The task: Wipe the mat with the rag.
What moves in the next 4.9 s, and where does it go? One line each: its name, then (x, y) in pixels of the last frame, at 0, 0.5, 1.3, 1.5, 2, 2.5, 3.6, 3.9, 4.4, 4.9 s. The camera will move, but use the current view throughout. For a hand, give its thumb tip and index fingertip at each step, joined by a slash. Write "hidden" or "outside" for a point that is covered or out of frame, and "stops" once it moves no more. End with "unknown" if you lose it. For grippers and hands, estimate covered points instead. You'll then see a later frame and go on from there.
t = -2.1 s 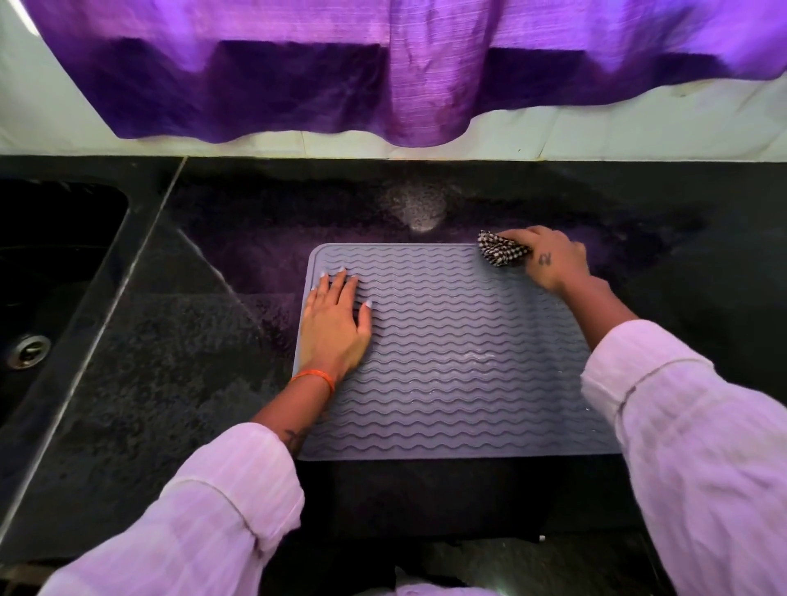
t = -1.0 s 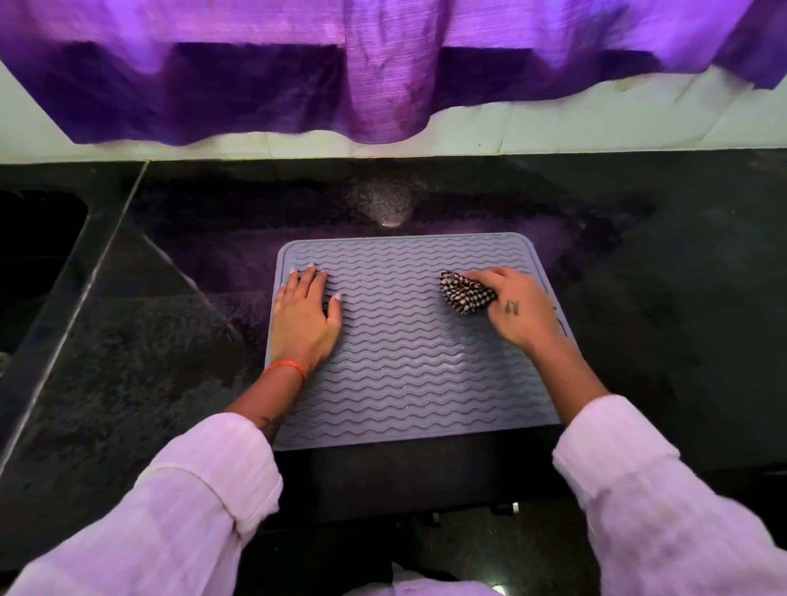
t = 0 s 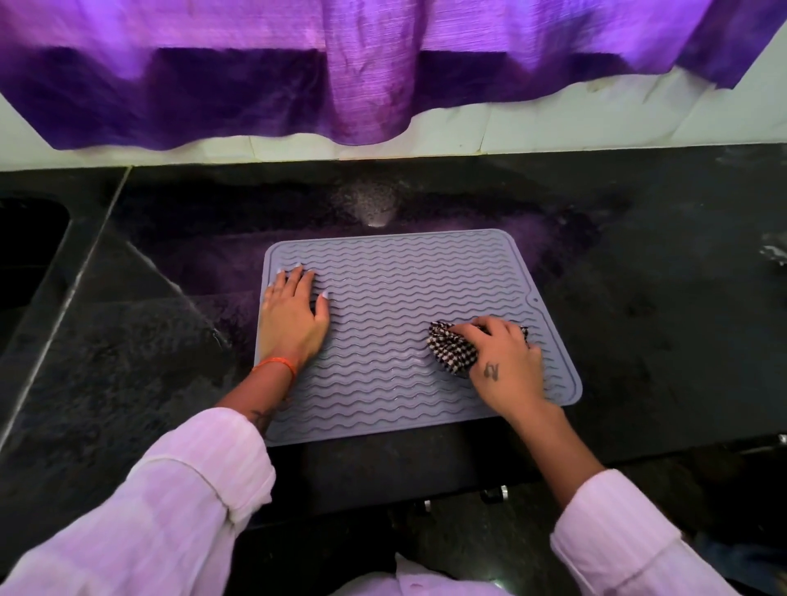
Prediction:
black-and-white checkered rag: (461, 345) (497, 325) (457, 343) (455, 345) (459, 381) (490, 398) (487, 331) (500, 297) (519, 291) (483, 290)
right hand: (479, 357)/(452, 320) (507, 332)/(483, 303) (455, 349)/(439, 314) (458, 345)/(439, 313) (471, 406)/(437, 366) (517, 408)/(474, 375) (515, 348)/(471, 311) (518, 314)/(491, 273) (517, 312)/(523, 272) (506, 300)/(488, 275)

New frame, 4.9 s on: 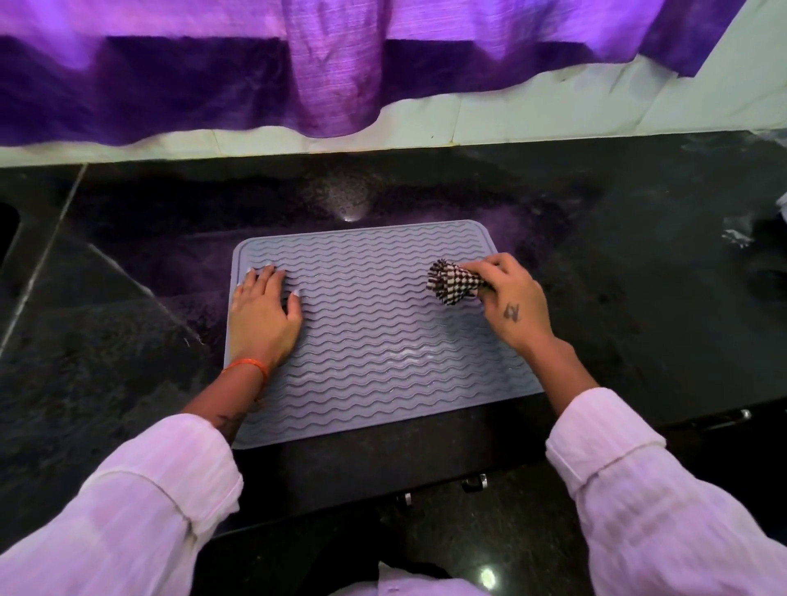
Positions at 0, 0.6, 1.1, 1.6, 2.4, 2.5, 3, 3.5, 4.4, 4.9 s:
black-and-white checkered rag: (456, 281) (457, 311) (509, 278) (486, 301) (481, 327) (489, 327) (495, 315) (531, 294) (492, 319) (540, 296)
right hand: (479, 290)/(461, 266) (490, 318)/(469, 295) (507, 269)/(503, 260) (508, 296)/(495, 273) (486, 333)/(495, 315) (502, 332)/(505, 311) (482, 315)/(496, 295) (529, 303)/(538, 282) (489, 326)/(484, 299) (568, 311)/(548, 285)

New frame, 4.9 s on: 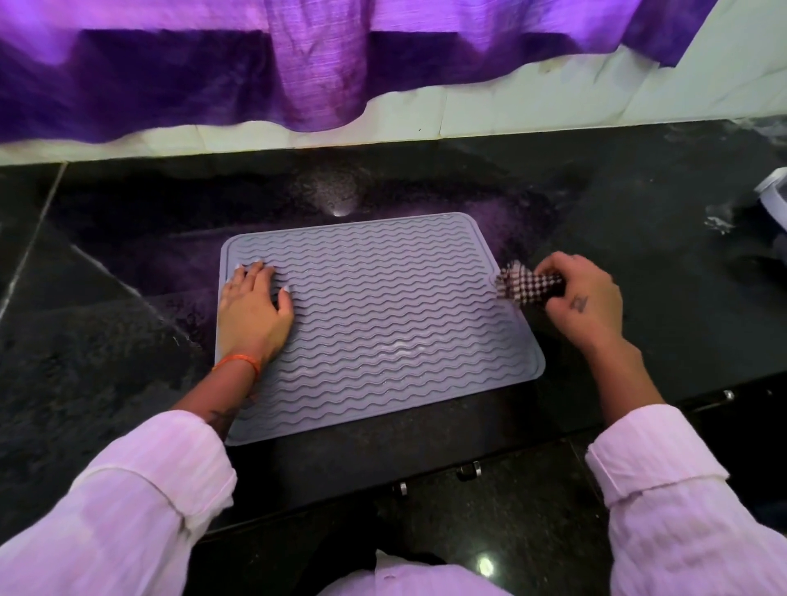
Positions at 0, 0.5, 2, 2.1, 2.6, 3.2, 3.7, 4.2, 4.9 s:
black-and-white checkered rag: (529, 285) (478, 320) (507, 329) (521, 325) (512, 305) (460, 302) (450, 282) (444, 260) (456, 218)
right hand: (556, 300)/(536, 275) (503, 328)/(483, 309) (495, 315)/(473, 296) (506, 315)/(487, 296) (497, 287)/(487, 288) (461, 309)/(465, 286) (462, 287)/(456, 263) (454, 256)/(448, 235) (461, 226)/(473, 203)

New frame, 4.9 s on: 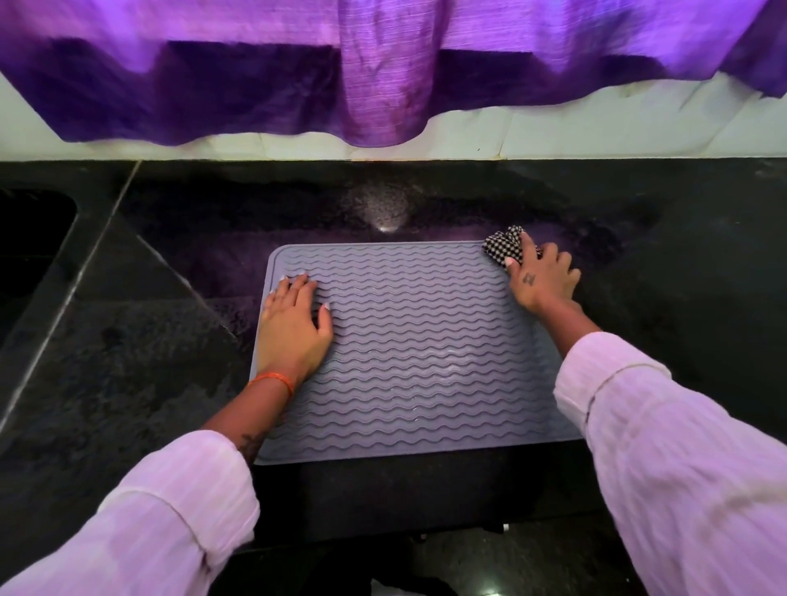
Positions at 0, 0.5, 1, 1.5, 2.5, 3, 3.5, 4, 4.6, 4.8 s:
black-and-white checkered rag: (509, 247) (488, 248) (448, 242) (393, 246) (314, 244) (278, 269) (269, 302) (261, 335) (255, 386) (254, 421)
left hand: (324, 303)/(313, 276) (324, 302)/(314, 276) (323, 300)/(311, 272) (323, 299)/(311, 268) (265, 314)/(237, 283) (265, 315)/(227, 278) (257, 327)/(215, 286) (225, 331)/(206, 296) (229, 324)/(209, 296) (240, 323)/(214, 297)
right hand: (513, 257)/(529, 233) (481, 260)/(506, 235) (438, 251)/(463, 226) (375, 261)/(400, 226) (300, 255)/(316, 220) (278, 289)/(271, 255) (281, 319)/(263, 287) (277, 354)/(251, 325) (273, 407)/(246, 380) (272, 445)/(242, 420)

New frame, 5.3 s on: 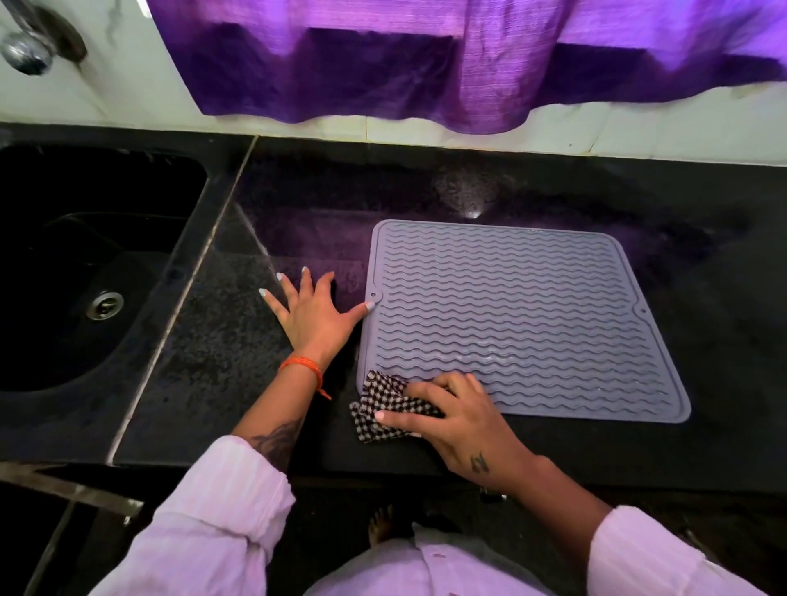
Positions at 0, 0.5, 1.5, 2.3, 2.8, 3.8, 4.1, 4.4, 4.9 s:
black-and-white checkered rag: (390, 407) (441, 388) (453, 304) (453, 258) (449, 232) (488, 258) (486, 284) (490, 309) (497, 356)
left hand: (373, 298)/(330, 271) (374, 297)/(338, 256) (421, 282)/(413, 256) (422, 283)/(412, 257) (423, 281)/(413, 256) (422, 284)/(414, 257) (438, 289)/(413, 258) stops
right hand: (412, 419)/(377, 402) (462, 396)/(434, 376) (479, 318)/(465, 289) (485, 260)/(450, 234) (479, 243)/(450, 212) (515, 274)/(497, 242) (519, 307)/(493, 273) (526, 336)/(498, 301) (538, 388)/(508, 351)

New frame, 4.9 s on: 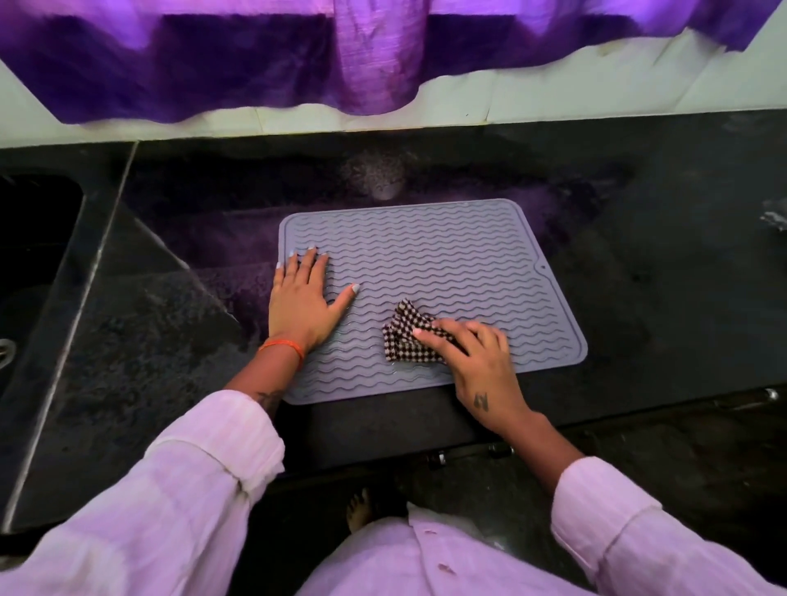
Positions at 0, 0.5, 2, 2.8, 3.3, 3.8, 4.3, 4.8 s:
black-and-white checkered rag: (413, 334) (432, 360) (448, 267) (442, 219) (453, 209) (484, 206) (490, 219) (497, 253)
left hand: (354, 282)/(321, 250) (353, 284)/(321, 251) (393, 273)/(371, 242) stops
right hand: (455, 357)/(422, 328) (472, 367)/(436, 346) (487, 286)/(450, 250) (475, 231)/(443, 191) (483, 221)/(449, 190) (512, 230)/(490, 195) (519, 242)/(500, 205) (528, 292)/(503, 248)

